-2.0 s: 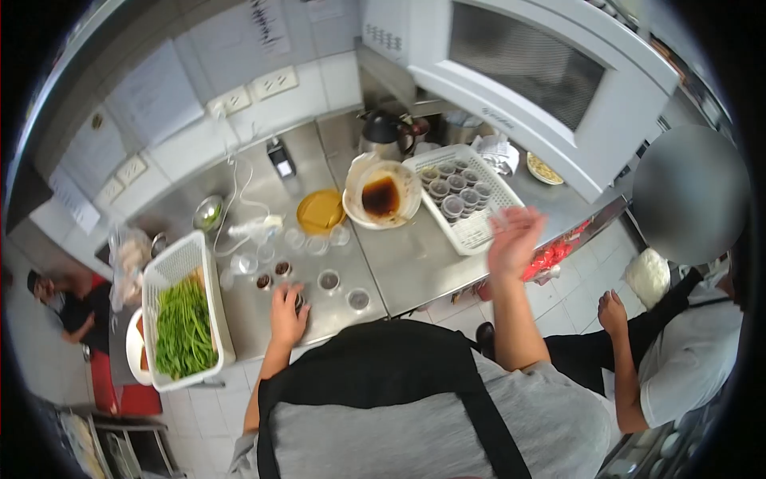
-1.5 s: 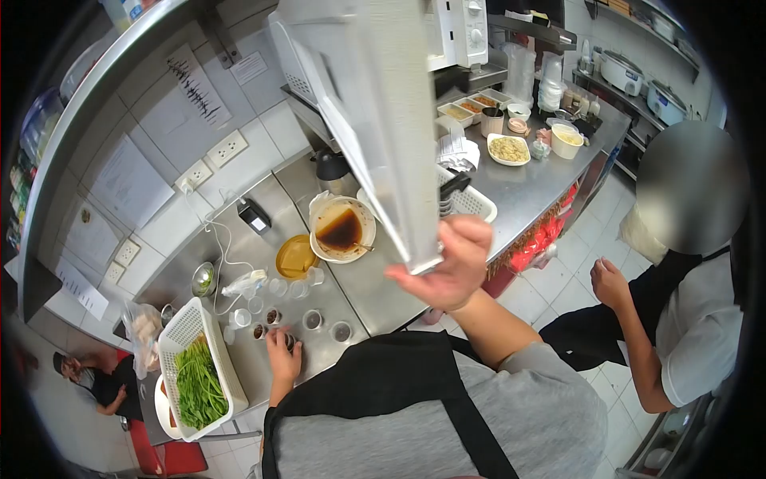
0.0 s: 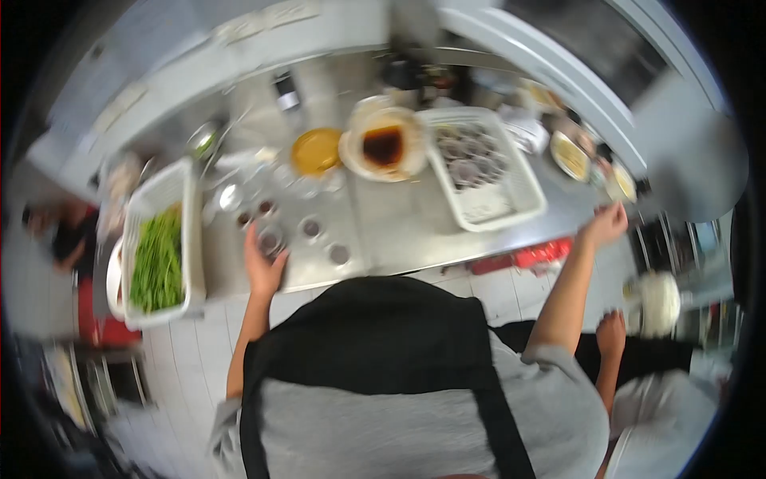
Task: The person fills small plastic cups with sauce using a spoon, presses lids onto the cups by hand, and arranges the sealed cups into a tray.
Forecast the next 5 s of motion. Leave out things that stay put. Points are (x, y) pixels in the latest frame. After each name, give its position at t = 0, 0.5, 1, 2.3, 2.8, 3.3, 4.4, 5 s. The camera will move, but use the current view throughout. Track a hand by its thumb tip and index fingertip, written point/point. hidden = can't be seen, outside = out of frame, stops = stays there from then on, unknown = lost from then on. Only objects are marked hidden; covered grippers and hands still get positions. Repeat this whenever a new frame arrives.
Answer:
lidded plastic sauce cup: (270, 241) (272, 231) (297, 221) (517, 174) hidden hidden hidden hidden
lidded plastic sauce cup: (311, 228) (311, 228) (306, 228) (513, 181) hidden hidden hidden hidden
lidded plastic sauce cup: (339, 254) (338, 255) (303, 205) (529, 169) (524, 184) (499, 171) hidden hidden
left hand: (284, 253)/(254, 224) (287, 246)/(259, 215) (310, 235)/(290, 201) (284, 254)/(268, 222) stops
right hand: (615, 202)/(614, 204) (332, 269)/(325, 250) (296, 222)/(296, 203) (491, 184)/(524, 169) (507, 185)/(528, 193) (491, 171)/(492, 157) (471, 184)/(476, 179) (465, 177)/(463, 173)

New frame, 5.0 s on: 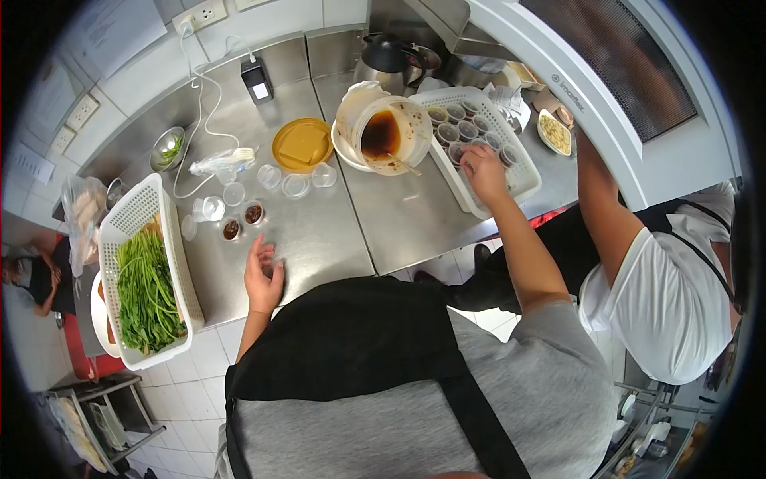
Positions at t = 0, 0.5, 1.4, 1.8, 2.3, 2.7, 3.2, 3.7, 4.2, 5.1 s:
small plastic cup of chili sauce: (231, 229) (231, 229) (231, 229) (231, 229) (255, 262) (283, 263) stops
clear plastic lid: (213, 208) (213, 208) (213, 208) (213, 208) (243, 263) (280, 262) (286, 257) stops
clear plastic lid: (233, 193) (233, 193) (233, 193) (233, 193) (233, 193) (233, 193) (233, 193) (233, 193) (254, 209) (257, 213)
right hand: (466, 164)/(465, 161) (471, 163)/(470, 161) (478, 183)/(482, 179) (471, 175)/(476, 173) (306, 222)/(302, 233) (288, 263)/(277, 257) (286, 256)/(285, 245) (277, 241)/(277, 219) (256, 233)/(256, 206) (251, 207)/(254, 206)

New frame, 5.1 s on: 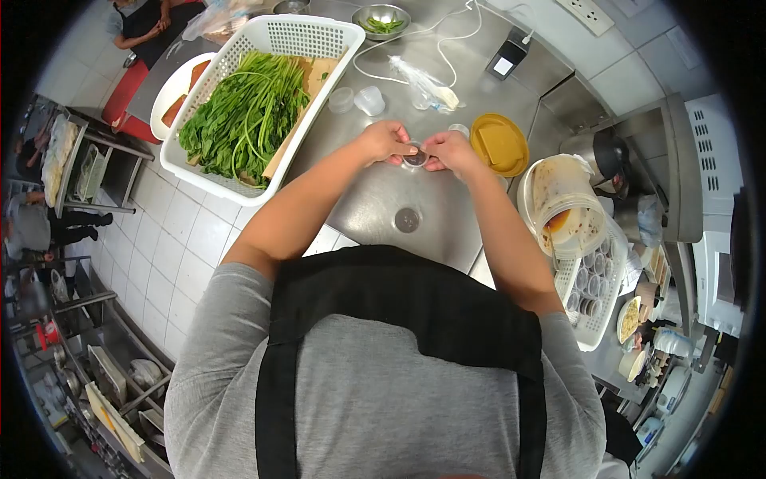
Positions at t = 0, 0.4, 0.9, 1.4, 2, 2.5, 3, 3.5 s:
small plastic cup of chili sauce: (407, 220) (407, 220) (407, 220) (407, 220) (407, 220) (385, 218) (582, 297) (573, 302)
small plastic cup of chili sauce: (414, 157) (415, 152) (411, 152) (406, 156) (419, 182) (412, 226) (591, 308) (585, 309)
clear plastic lid: (407, 218) (407, 218) (407, 218) (407, 218) (407, 218) (386, 215) hidden hidden
clear plastic lid: (414, 153) (413, 145) (409, 151) (405, 153) (417, 177) (412, 221) (591, 306) (586, 307)
left hand: (416, 152)/(406, 144) (413, 158)/(407, 144) (407, 171)/(406, 145) (406, 156)/(399, 148) (387, 223)/(389, 163) (389, 242)/(398, 183) (393, 233)/(401, 187) (394, 231)/(400, 185)
right hand: (421, 147)/(421, 148) (418, 150)/(419, 142) (412, 170)/(413, 142) (412, 158)/(415, 148) (425, 183)/(431, 174) (412, 241)/(422, 224) (574, 308)/(594, 311) (577, 309)/(588, 310)

